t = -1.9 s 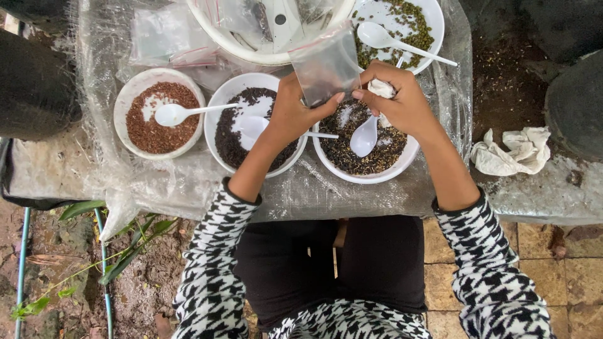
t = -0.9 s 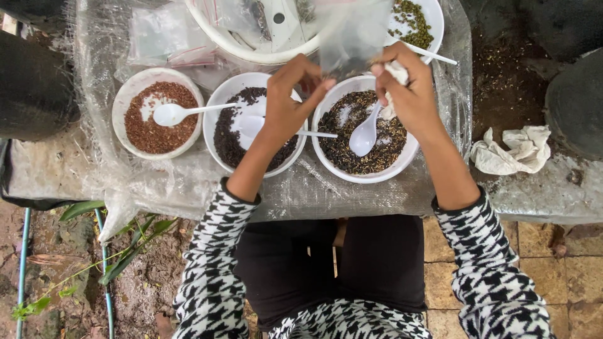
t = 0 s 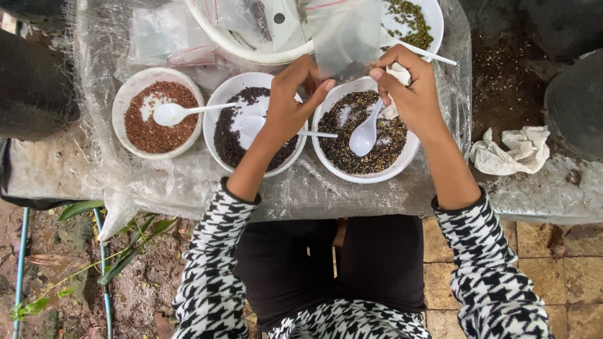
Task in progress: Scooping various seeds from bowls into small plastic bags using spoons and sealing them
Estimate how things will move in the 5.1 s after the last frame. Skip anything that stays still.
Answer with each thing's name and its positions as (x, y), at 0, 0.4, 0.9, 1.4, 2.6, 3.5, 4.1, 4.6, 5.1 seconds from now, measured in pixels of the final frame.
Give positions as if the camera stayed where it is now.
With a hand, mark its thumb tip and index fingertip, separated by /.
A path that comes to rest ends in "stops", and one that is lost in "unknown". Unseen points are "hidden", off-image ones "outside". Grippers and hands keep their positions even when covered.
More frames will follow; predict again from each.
small clear zip bag with dark seeds: (347, 42) (331, 47) (325, 48) (271, 32) outside hidden hidden hidden hidden
small clear zip bag for green seeds: hidden hidden hidden hidden hidden (137, 32) outside (375, 48) (369, 50)
small crumpled white tissue: (397, 78) (389, 85) (385, 85) (387, 82) (390, 79) (387, 79) (388, 80) (394, 83) (396, 87)
left hand: (332, 81)/(317, 91) (331, 82)/(310, 97) (313, 66)/(311, 81) (288, 51)/(284, 39) outside/(231, 24) (115, 35)/(116, 32) outside (376, 86)/(379, 68) (366, 83)/(366, 66)
right hand: (371, 69)/(381, 75) (365, 77)/(363, 82) (358, 82)/(360, 89) (360, 78)/(358, 83) (363, 76)/(362, 84) (361, 77)/(360, 84) (361, 77)/(361, 84) (369, 78)/(372, 82) (373, 75)/(364, 83)

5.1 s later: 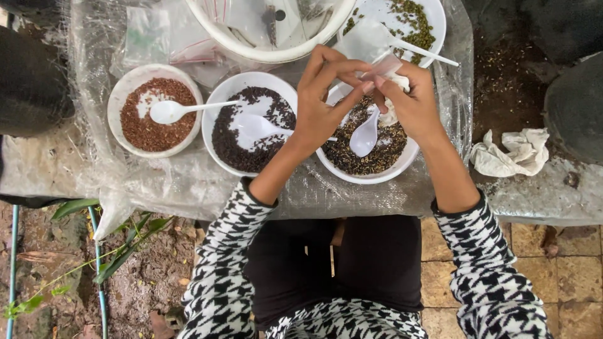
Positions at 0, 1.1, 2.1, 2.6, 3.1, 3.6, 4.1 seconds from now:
small clear zip bag for green seeds: (369, 49) (339, 62) (328, 67) (368, 52) (353, 58) (336, 56) (314, 55)
small crumpled white tissue: (396, 87) (393, 84) (376, 95) (390, 89) (389, 88) (403, 73) (342, 73)
left hand: (366, 83)/(367, 65) (362, 78)/(358, 80) (371, 97)/(373, 64) (377, 112)/(375, 71) (372, 95)/(375, 71) (350, 75)/(360, 54) (324, 77)/(342, 68)
right hand: (373, 75)/(364, 83) (365, 80)/(367, 85) (361, 82)/(367, 80) (373, 73)/(383, 78) (364, 73)/(378, 74) (396, 77)/(424, 61) (346, 90)/(348, 77)

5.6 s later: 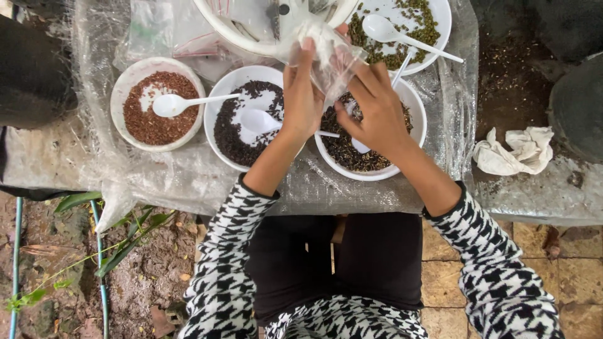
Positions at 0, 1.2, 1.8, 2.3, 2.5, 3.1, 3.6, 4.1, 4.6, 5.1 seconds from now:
small clear zip bag for green seeds: (322, 55) (356, 76) (350, 71) (339, 82) (341, 73) (325, 47) (339, 67) (314, 68) (336, 68) (372, 78)
small crumpled white tissue: (318, 45) (336, 85) (344, 90) (336, 103) (354, 96) hidden hidden (335, 78) hidden hidden
left hand: (308, 53)/(306, 43) (330, 54)/(357, 43) (310, 47)/(334, 29) (309, 48)/(340, 41) (297, 49)/(324, 49) (334, 65)/(335, 42) (349, 72)/(366, 53) (298, 51)/(336, 57) (333, 59)/(370, 58) (397, 112)/(389, 52)
right hand: (335, 100)/(338, 75) (337, 102)/(340, 80) (343, 99)/(349, 78) (331, 114)/(329, 101) (339, 103)/(340, 92) (332, 108)/(333, 69) (328, 131)/(335, 63) (337, 94)/(326, 87) (371, 73)/(371, 70) (389, 77)/(389, 91)

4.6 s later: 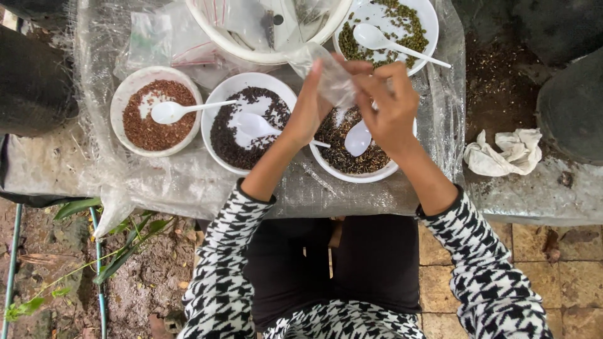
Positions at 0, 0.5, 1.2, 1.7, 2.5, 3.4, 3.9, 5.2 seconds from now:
small clear zip bag for green seeds: (326, 73) (360, 83) (323, 65) (308, 63) (318, 63) (336, 77) stops
small crumpled white tissue: hidden hidden hidden (452, 55) (433, 63) (448, 60) (427, 74) (431, 64)
white plastic spoon: (391, 45) (391, 45) (395, 45) (419, 32) (406, 51) (411, 40) (382, 59) (403, 45)
left hand: (321, 65)/(357, 64) (385, 115)/(375, 58) (355, 84)/(309, 27) (326, 73)/(302, 28) (337, 74)/(309, 27) (359, 89)/(333, 47) stops
right hand: (360, 79)/(360, 75) (376, 82)/(377, 95) (428, 50)/(445, 59) (460, 23)/(459, 33) (444, 28)/(448, 47) (460, 23)/(464, 45) (427, 42)/(426, 48) (440, 30)/(439, 43)

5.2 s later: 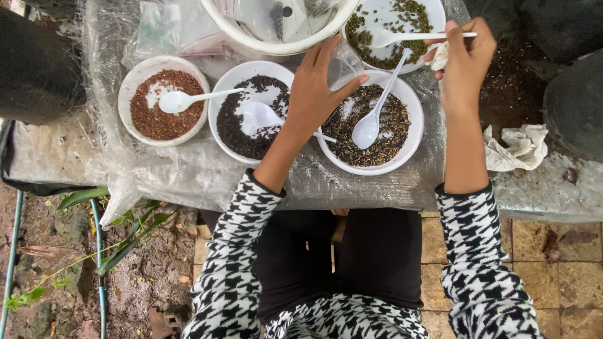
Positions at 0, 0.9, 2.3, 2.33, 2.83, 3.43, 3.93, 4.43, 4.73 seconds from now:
small clear zip bag for green seeds: (346, 66) (342, 68) (342, 68) (342, 68) (322, 63) (355, 46) (359, 66) (372, 34) (364, 47)
small crumpled white tissue: (440, 57) (442, 63) (443, 61) (445, 61) (468, 42) (402, 76) (393, 84) (385, 92) (384, 94)
white plastic spoon: (413, 37) (394, 43) (397, 40) (401, 38) (409, 41) stops
left hand: (365, 77)/(342, 36) (363, 76)/(337, 35) (362, 75)/(337, 33) (362, 75)/(337, 33) (286, 36)/(344, 24) (356, 65)/(359, 57) (358, 78)/(357, 68) (358, 70)/(356, 72) (358, 70)/(353, 74)
right hand: (450, 23)/(448, 36) (443, 32)/(445, 38) (445, 29)/(449, 37) (451, 25)/(453, 35) (439, 25)/(473, 16) (370, 69)/(376, 70) (363, 82)/(365, 81) (372, 66)/(371, 75) (367, 74)/(366, 73)

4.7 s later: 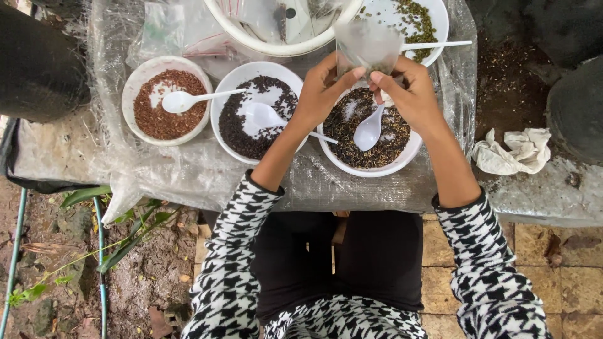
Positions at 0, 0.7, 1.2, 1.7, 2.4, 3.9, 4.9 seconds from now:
small clear zip bag for green seeds: (367, 49) (386, 34) (375, 38) (379, 34) (378, 36) (374, 33) (366, 37)
right hand: (370, 76)/(369, 75) (374, 72)/(372, 75) (370, 78)/(370, 78) (386, 59)/(384, 66) (379, 66)/(379, 73) (381, 63)/(379, 65) (375, 68)/(376, 75)

